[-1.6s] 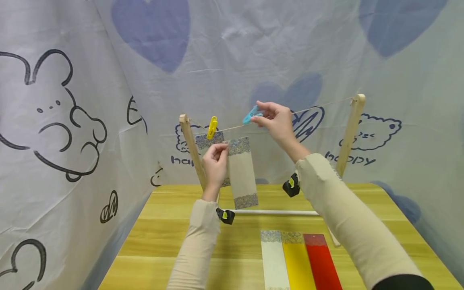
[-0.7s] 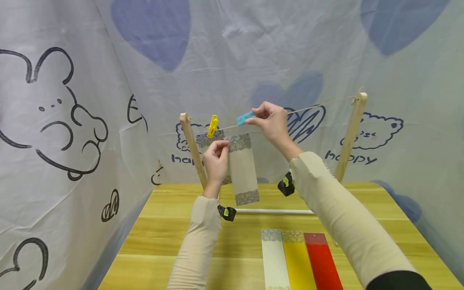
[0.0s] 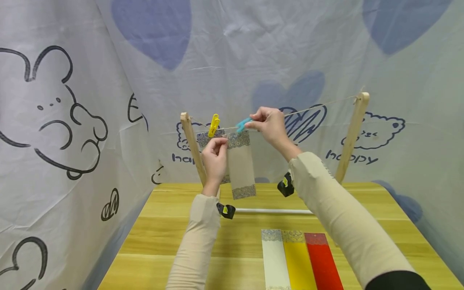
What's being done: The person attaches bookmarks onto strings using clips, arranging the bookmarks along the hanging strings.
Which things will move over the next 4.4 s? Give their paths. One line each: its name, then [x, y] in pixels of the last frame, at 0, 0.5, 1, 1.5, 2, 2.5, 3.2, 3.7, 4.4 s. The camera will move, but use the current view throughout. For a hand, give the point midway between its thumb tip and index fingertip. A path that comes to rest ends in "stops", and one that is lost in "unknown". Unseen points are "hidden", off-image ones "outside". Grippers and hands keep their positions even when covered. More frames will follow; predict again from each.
left hand: [225, 141] [227, 140] [228, 138] [227, 140] [226, 144] [225, 146] [232, 157] [241, 169] [256, 190]
right hand: [246, 125] [246, 126] [245, 127] [242, 122] [254, 120] [275, 124] [309, 146] [328, 165] [347, 204]

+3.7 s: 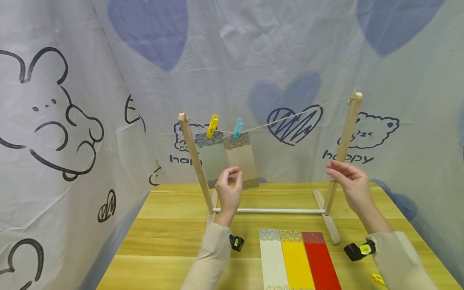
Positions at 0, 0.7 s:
left hand: [238, 169] [253, 190]
right hand: [323, 165] [343, 203]

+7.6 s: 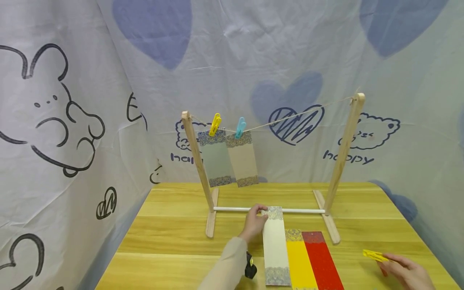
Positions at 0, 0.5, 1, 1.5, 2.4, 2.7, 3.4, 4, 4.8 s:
white bookmark with patterned ends: [276, 245] [276, 234] [279, 223] [282, 211] [278, 193] [276, 187] [274, 177] [274, 173] [272, 171]
yellow clothespin: [375, 256] [366, 240] [362, 217] [355, 198] [338, 168] [329, 155] [309, 131] [294, 119] [275, 118]
left hand: [264, 209] [264, 199] [266, 189] [267, 178] [264, 163] [260, 158] [257, 150] [257, 147] [255, 145]
right hand: [374, 252] [366, 237] [363, 217] [358, 198] [338, 167] [329, 154] [312, 131] [298, 116] [276, 114]

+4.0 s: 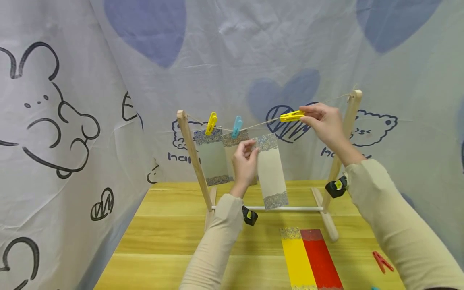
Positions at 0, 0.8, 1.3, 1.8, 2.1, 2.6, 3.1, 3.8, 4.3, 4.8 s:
white bookmark with patterned ends: [271, 172] [269, 170] [267, 168] [265, 167] [265, 167] [264, 166] [264, 164] [265, 158] stops
yellow clothespin: [291, 117] [272, 116] [270, 122] [268, 126] stops
left hand: [254, 145] [252, 144] [250, 143] [250, 142] [251, 141] [252, 140] [250, 142] [247, 149] [251, 156] [254, 164]
right hand: [295, 115] [273, 112] [271, 117] [269, 121] [269, 122] [268, 122] [268, 116] [292, 113] [314, 124] [339, 146]

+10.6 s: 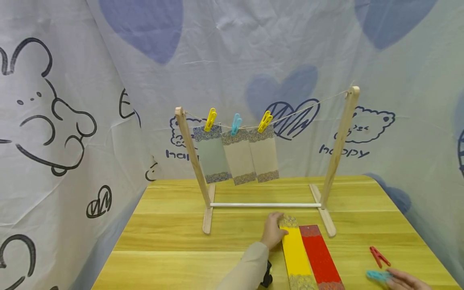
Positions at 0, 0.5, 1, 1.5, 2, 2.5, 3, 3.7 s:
yellow bookmark with patterned ends: [296, 252] [295, 244] [294, 237] [294, 223] [295, 211] [297, 198] [296, 189] [295, 180]
light blue clothespin: hidden hidden hidden [367, 233] [366, 213] [361, 195] [354, 171] [339, 143]
left hand: [282, 219] [281, 212] [282, 204] [282, 192] [282, 179] [281, 167] [279, 160] [277, 151]

